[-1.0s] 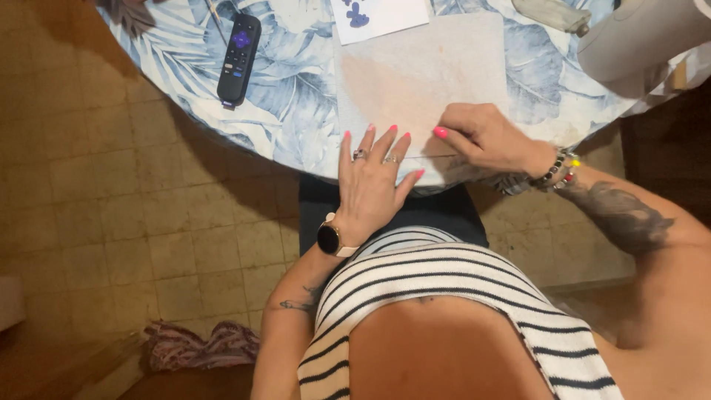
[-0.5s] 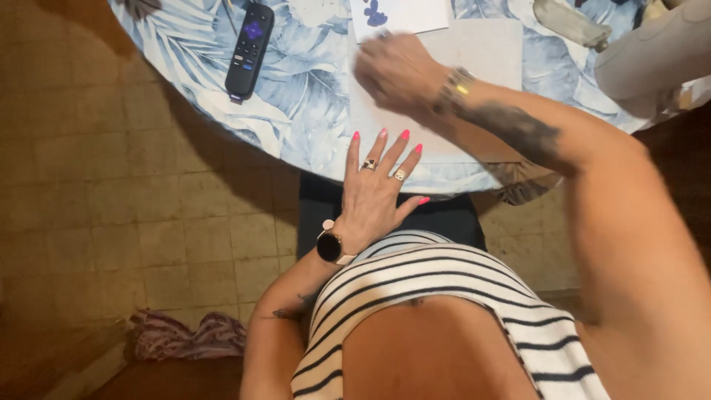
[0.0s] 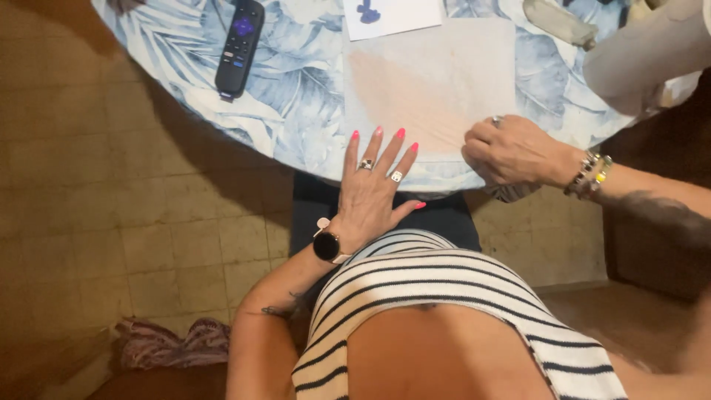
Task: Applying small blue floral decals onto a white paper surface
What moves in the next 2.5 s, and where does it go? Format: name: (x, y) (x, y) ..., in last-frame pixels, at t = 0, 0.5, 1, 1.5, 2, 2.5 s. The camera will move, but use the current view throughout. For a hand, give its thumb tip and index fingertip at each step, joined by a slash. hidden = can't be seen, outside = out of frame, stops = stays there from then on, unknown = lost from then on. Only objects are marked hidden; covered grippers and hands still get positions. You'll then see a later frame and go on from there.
left hand: (423, 204)/(417, 146) (422, 206)/(414, 145) (446, 165)/(443, 134) (440, 184)/(430, 149) (430, 201)/(427, 153) (443, 167)/(438, 124)
right hand: (470, 156)/(477, 155) (417, 130)/(435, 128) (468, 146)/(466, 158) (462, 147)/(476, 144) (356, 76)/(377, 86) (485, 155)/(474, 143)

